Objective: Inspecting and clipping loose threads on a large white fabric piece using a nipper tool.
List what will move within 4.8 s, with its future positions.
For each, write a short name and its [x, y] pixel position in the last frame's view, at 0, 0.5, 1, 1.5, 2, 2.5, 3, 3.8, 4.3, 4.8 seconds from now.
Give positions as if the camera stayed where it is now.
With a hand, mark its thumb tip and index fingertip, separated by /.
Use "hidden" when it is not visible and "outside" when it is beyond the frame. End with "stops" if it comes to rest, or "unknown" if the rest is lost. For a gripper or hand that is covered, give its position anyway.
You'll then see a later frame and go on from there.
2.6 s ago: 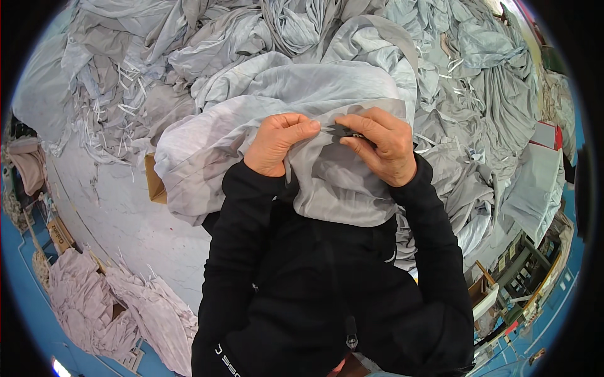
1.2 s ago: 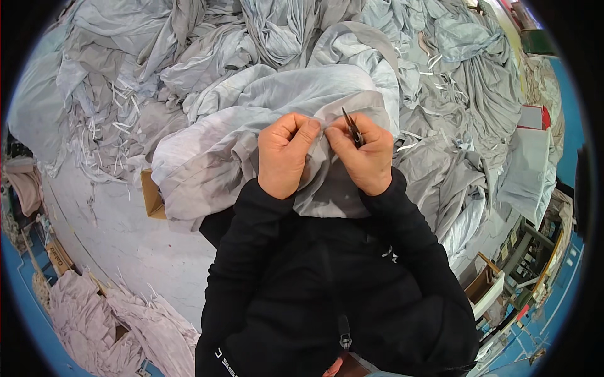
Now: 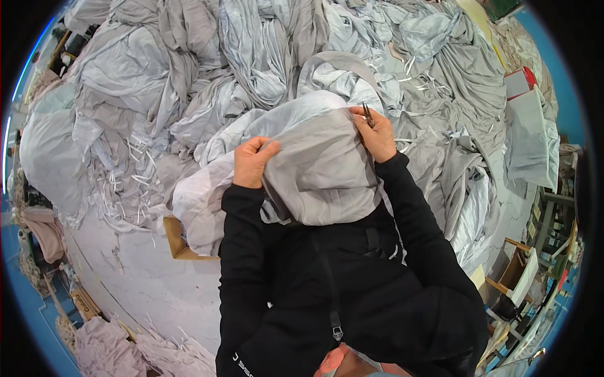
large grey and pale blue fabric piece: [297, 156] [302, 152] [298, 151] [303, 146] stops
black thread nipper: [368, 116] [367, 116] [371, 111] [350, 117] [366, 131] [351, 134] [348, 134] [360, 137] [357, 144] [357, 145]
left hand: [280, 144]/[279, 144] [246, 146]/[245, 151] [236, 165]/[231, 170] [332, 131]/[320, 119] [340, 135]/[334, 131] [340, 134]/[337, 127] [335, 133]/[336, 132] [330, 141]/[332, 136] [336, 146]/[340, 144] [339, 149]/[344, 146]
right hand: [354, 114]/[350, 109] [354, 115]/[351, 118] [354, 114]/[354, 106] [341, 130]/[342, 120] [356, 134]/[355, 119] [350, 137]/[348, 123] [348, 137]/[345, 126] [357, 143]/[354, 125] [357, 152]/[356, 132] [358, 151]/[357, 135]

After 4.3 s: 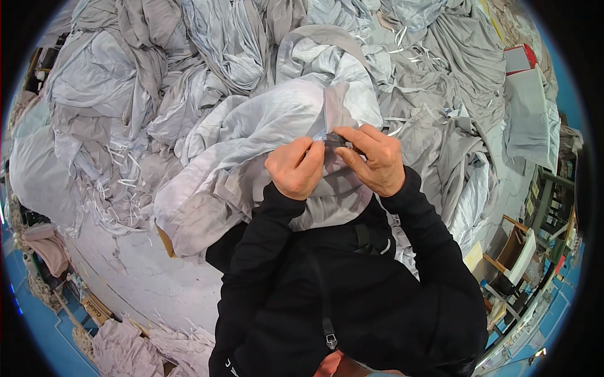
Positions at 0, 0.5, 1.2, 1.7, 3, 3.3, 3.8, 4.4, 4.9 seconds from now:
large grey and pale blue fabric piece: [277, 146] [276, 145] [277, 146] [268, 154] [268, 153] [269, 151] [275, 147] [271, 158] [267, 165]
black thread nipper: [341, 142] [341, 143] [355, 128] [331, 85] [321, 106] [315, 103] [355, 82] [287, 89] [313, 85]
left hand: [316, 144]/[320, 145] [320, 147]/[324, 146] [319, 144]/[321, 144] [258, 133]/[254, 132] [265, 135]/[260, 134] [266, 137]/[261, 136] [270, 158]/[270, 152] [218, 264]/[218, 253] [209, 248]/[209, 237]
right hand: [341, 151]/[339, 129] [343, 149]/[340, 131] [345, 137]/[344, 115] [318, 97]/[324, 94] [307, 109]/[306, 94] [311, 100]/[311, 94] [336, 84]/[323, 72] [290, 111]/[278, 98] [302, 100]/[315, 100]

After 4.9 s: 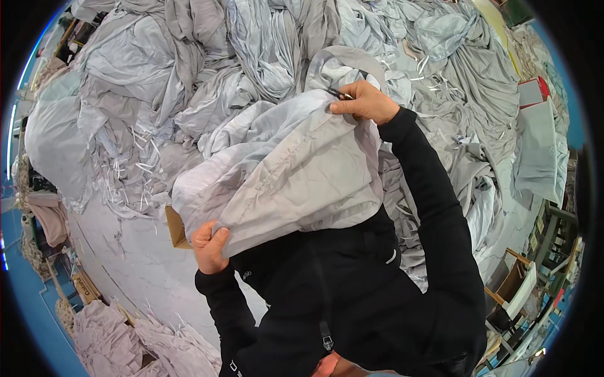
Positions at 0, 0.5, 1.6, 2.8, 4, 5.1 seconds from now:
black thread nipper: [342, 95] [391, 97] [376, 105] [378, 108] [325, 128] [383, 103]
left hand: [222, 232]/[223, 222] [203, 194]/[203, 193] [325, 124]/[320, 119] [299, 120]/[301, 126] [300, 124]/[299, 130] [158, 217]/[150, 218]
right hand: [331, 106]/[342, 109] [377, 104]/[378, 103] [364, 107]/[371, 112] [368, 110]/[375, 114] [332, 135]/[328, 121] [370, 111]/[371, 109]

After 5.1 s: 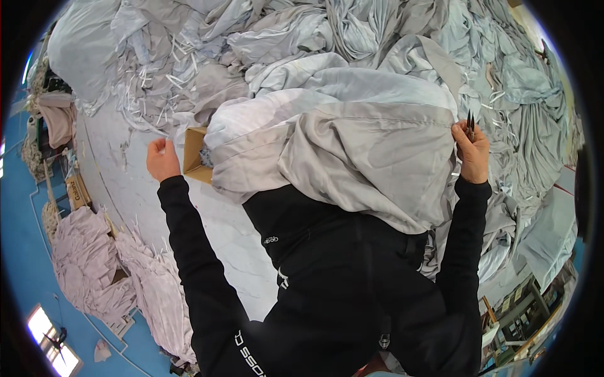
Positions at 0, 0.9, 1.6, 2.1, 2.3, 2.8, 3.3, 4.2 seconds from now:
large grey and pale blue fabric piece: [344, 137] [384, 135] [391, 135] [405, 142] [382, 136] [387, 139] [378, 137] [407, 139]
black thread nipper: [470, 126] [466, 130] [475, 130] [520, 162] [491, 165] [490, 167] [460, 175] [464, 184]
left hand: [178, 142]/[168, 141] [322, 110]/[321, 110] [314, 105]/[310, 99] [313, 147]/[327, 149] [317, 148]/[331, 147] [309, 136]/[316, 140] [330, 125]/[341, 114] [424, 151]/[426, 151]
right hand: [455, 126]/[455, 124] [456, 128]/[458, 138] [462, 129]/[462, 136] [505, 148]/[509, 143] [475, 156]/[478, 151] [475, 159]/[478, 155] [446, 174]/[447, 164] [449, 177]/[457, 167]

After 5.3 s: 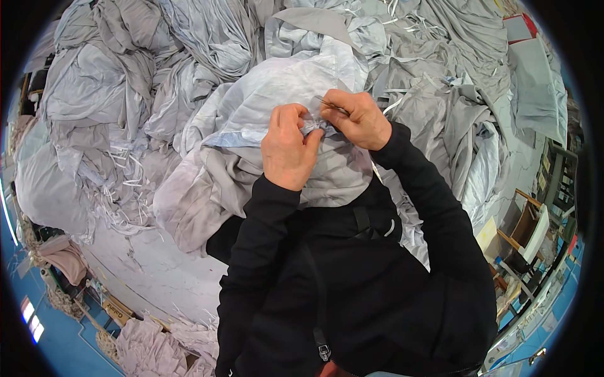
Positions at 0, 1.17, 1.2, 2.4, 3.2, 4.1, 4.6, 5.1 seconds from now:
large grey and pale blue fabric piece: [271, 127] [268, 130] [268, 130] [249, 151] [249, 151] [277, 127] [270, 134] [269, 141]
black thread nipper: [337, 108] [344, 104] [350, 100] [338, 75] [403, 78] [366, 110] [412, 102] [433, 80]
left hand: [318, 132]/[305, 111] [316, 134]/[290, 103] [317, 134]/[290, 103] [172, 216]/[189, 220] [149, 257]/[139, 261] [313, 152]/[313, 136] [307, 153]/[308, 141] [257, 157]/[251, 147]
right hand: [327, 114]/[328, 110] [335, 112]/[331, 104] [340, 106]/[337, 98] [335, 82]/[312, 82] [389, 75]/[379, 78] [353, 118]/[355, 121] [395, 106]/[399, 107] [420, 83]/[420, 84]

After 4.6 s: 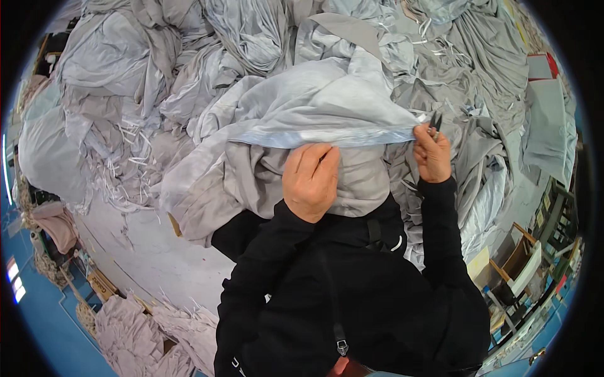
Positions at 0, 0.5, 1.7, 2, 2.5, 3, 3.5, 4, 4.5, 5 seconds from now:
large grey and pale blue fabric piece: [293, 135] [290, 141] [281, 145] [281, 150] [290, 141] [297, 142] [283, 124] [286, 136] [280, 140] [286, 137]
black thread nipper: [434, 126] [456, 108] [345, 130] [362, 139] [436, 112] [483, 72] hidden [421, 76] [428, 67] [427, 72]
left hand: [331, 160]/[335, 148] [279, 156]/[276, 145] [289, 150]/[298, 158] [304, 165]/[314, 170] [315, 201]/[308, 203] [310, 198]/[310, 187] [194, 189]/[188, 188] [214, 192]/[216, 191] [213, 192]/[215, 195] [211, 195]/[214, 198]
right hand: [418, 128]/[421, 129] [442, 109]/[443, 110] [332, 145]/[323, 122] [362, 140]/[345, 122] [426, 104]/[420, 92] [467, 66]/[460, 48] outside [407, 75]/[407, 70] [413, 68]/[413, 63] [417, 75]/[415, 69]

